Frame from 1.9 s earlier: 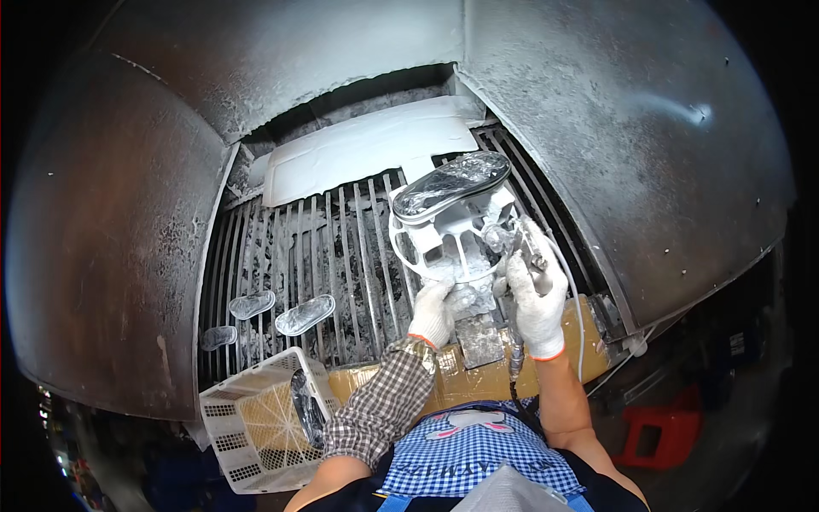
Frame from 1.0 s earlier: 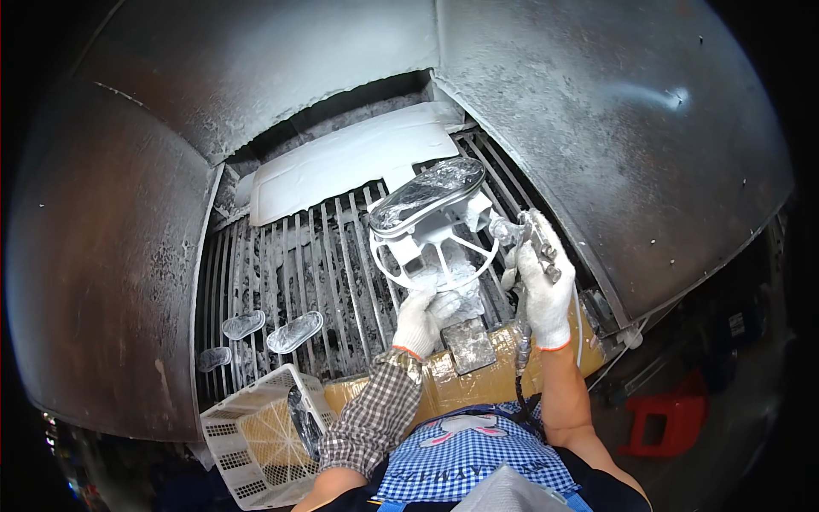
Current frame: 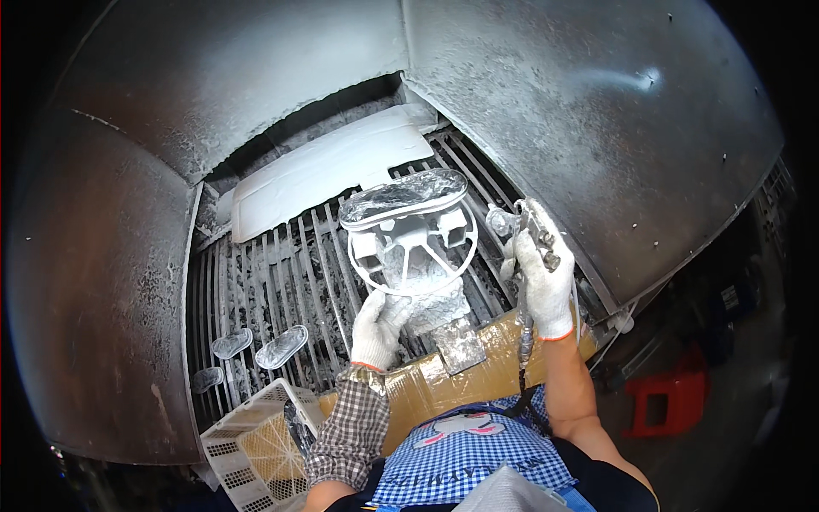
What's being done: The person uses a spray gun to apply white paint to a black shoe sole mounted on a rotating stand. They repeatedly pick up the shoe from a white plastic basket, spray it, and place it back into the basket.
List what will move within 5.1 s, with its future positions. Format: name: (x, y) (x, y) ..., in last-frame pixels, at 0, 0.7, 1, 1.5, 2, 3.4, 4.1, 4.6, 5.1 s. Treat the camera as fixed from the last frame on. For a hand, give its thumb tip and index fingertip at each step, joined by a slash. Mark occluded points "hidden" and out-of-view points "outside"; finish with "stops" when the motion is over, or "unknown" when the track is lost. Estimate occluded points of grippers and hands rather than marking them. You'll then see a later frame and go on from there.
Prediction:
metal spray gun: (530, 229) (543, 260) (537, 275) (528, 269) (501, 257) (503, 241) (522, 245) (530, 269) (541, 271)
left hand: (376, 295)/(386, 287) (355, 289)/(362, 283) (401, 300)/(414, 291) (377, 298)/(388, 286) (352, 294)/(364, 281) (358, 289)/(374, 288) (360, 294)/(387, 287) (332, 291)/(357, 284) (363, 293)/(388, 290)
right hand: (519, 236)/(523, 205) (534, 272)/(538, 235) (530, 286)/(534, 245) (519, 284)/(519, 245) (493, 270)/(492, 235) (494, 251)/(499, 217) (515, 255)/(520, 220) (523, 281)/(526, 241) (534, 285)/(539, 248)

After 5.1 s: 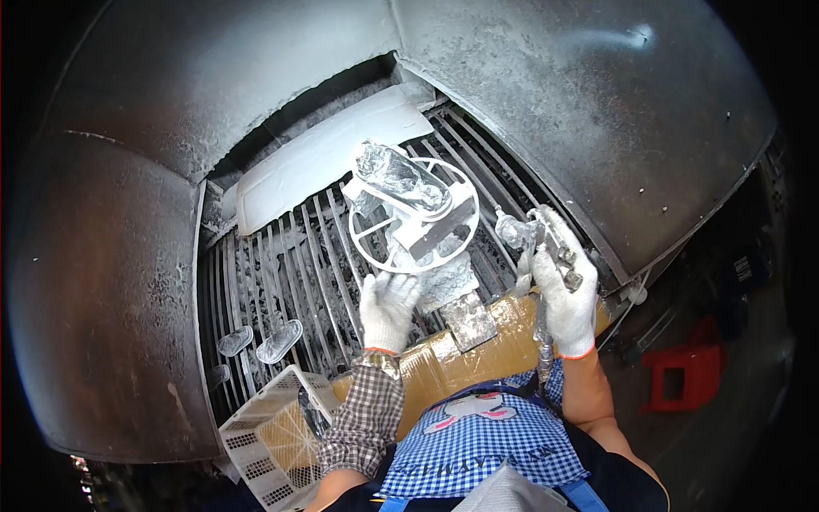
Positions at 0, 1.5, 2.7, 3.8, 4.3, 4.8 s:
metal spray gun: (543, 241) (505, 220) (549, 296) (558, 290) (556, 293) (552, 288)
black plastic-wrapped shoe sole: (402, 179) (399, 177) (392, 176) (329, 303) (325, 302) (319, 310)
left hand: (367, 274)/(392, 269) (305, 250)/(329, 237) (405, 184)/(417, 179) (330, 308)/(335, 299) (338, 310)/(348, 311) (319, 349)/(328, 340)
right hand: (536, 256)/(540, 216) (492, 236)/(500, 195) (536, 297)/(543, 287) (544, 295)/(548, 283) (544, 297)/(549, 283) (540, 292)/(542, 283)

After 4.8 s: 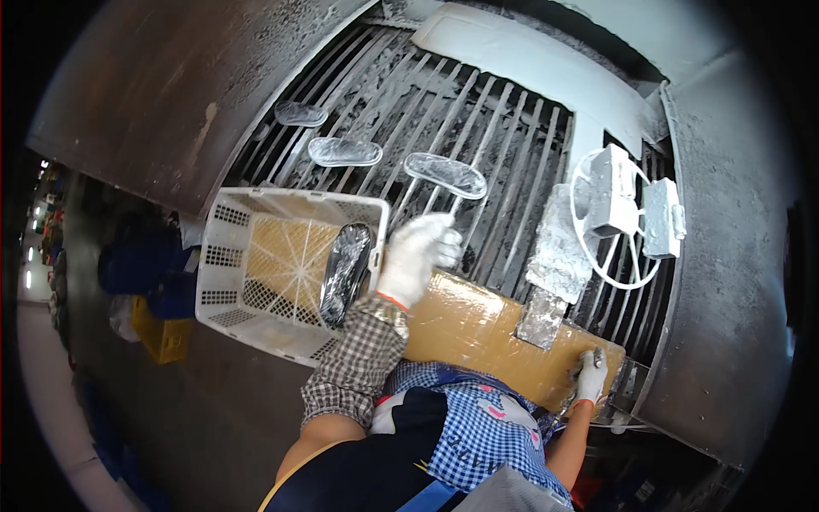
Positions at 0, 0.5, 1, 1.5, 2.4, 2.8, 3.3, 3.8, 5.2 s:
metal spray gun: (595, 358) (598, 357) (598, 355) (589, 354) (579, 355) (587, 346) hidden hidden (599, 362)
black plastic-wrapped shoe sole: (344, 273) (355, 275) (340, 288) (313, 288) (425, 285) (535, 317) (521, 317) (528, 318) (573, 299)
left hand: (440, 221)/(451, 220) (374, 251)/(344, 216) (363, 246)/(342, 215) (316, 256)/(287, 237) (374, 309)/(371, 285) (519, 313)/(517, 292) (503, 322)/(507, 308) (510, 323)/(514, 309) (542, 300)/(549, 284)
right hand: (588, 352)/(592, 347) (595, 351)/(590, 354) (590, 350)/(590, 355) (582, 352)/(581, 353) (573, 355)/(586, 343) (580, 347)/(589, 334) (584, 351)/(601, 333) (584, 353)/(593, 347) (589, 366)/(615, 338)

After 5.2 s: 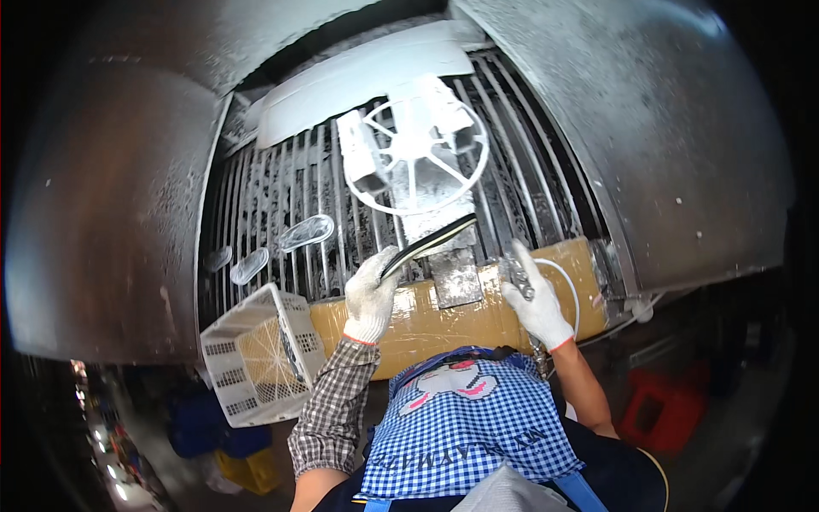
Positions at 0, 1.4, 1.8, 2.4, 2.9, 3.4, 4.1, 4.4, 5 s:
metal spray gun: (517, 275) (504, 264) (549, 277) (548, 277) (546, 278) (544, 266) (417, 181) (440, 166) (485, 150)
black plastic-wrapped shoe sole: (427, 246) (457, 243) (414, 159) (384, 97) (386, 104) stops
left hand: (398, 269)/(393, 253) (411, 270)/(415, 247) (342, 173)/(323, 149) (330, 102)/(325, 89) (333, 116)/(321, 108) (312, 137)/(304, 131) (406, 206)/(419, 193) (416, 212)/(418, 194) (414, 211)/(420, 195)
right hand: (507, 287)/(519, 241) (497, 275)/(508, 233) (539, 286)/(550, 253) (537, 285)/(549, 256) (536, 285)/(548, 255) (534, 269)/(546, 241) (413, 206)/(409, 146) (433, 181)/(435, 136) (471, 167)/(478, 130)

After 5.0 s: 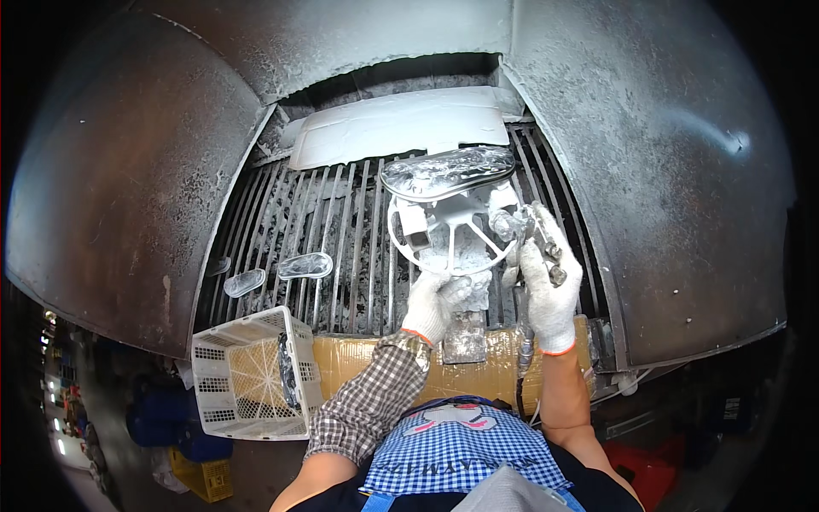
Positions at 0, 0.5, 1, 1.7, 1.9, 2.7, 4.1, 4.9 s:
metal spray gun: (534, 236) (547, 243) (566, 238) (572, 262) (579, 263) (560, 265) (575, 237) (507, 250)
white rotating wheel stand: (452, 221) (455, 221) (462, 220) (468, 223) (472, 220) (477, 221) (467, 221) (464, 221)
left hand: (446, 272)/(452, 258) (443, 273)/(449, 262) (423, 270)/(433, 262) (404, 268)/(413, 264) (427, 276)/(436, 269) (390, 265)/(404, 255) (366, 244)/(374, 238) (416, 272)/(429, 263)
right hand: (521, 249)/(529, 215) (538, 251)/(550, 215) (561, 241)/(566, 211) (568, 270)/(573, 236) (571, 274)/(577, 239) (554, 278)/(555, 242) (568, 241)/(576, 213) (499, 264)/(502, 226)

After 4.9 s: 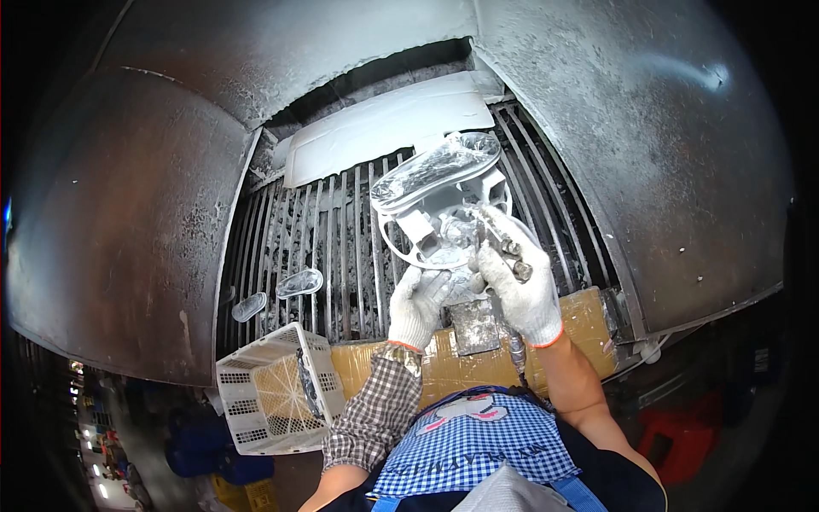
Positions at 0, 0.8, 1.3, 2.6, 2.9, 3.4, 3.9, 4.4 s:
metal spray gun: (489, 236) (551, 226) (577, 233) (549, 247) (528, 241) (526, 208) (547, 193) (600, 257)
left hand: (414, 270)/(427, 259) (393, 269)/(410, 255) (382, 264)/(392, 256) (374, 258)/(384, 250) (365, 250)/(375, 244) (358, 234)/(372, 227) (369, 244)/(383, 239) (424, 257)/(434, 249)
right hand: (482, 252)/(481, 212) (543, 231)/(548, 197) (577, 240)/(578, 204) (541, 262)/(539, 221) (522, 255)/(521, 215) (519, 217)/(518, 184) (541, 195)/(543, 166) (598, 265)/(599, 230)

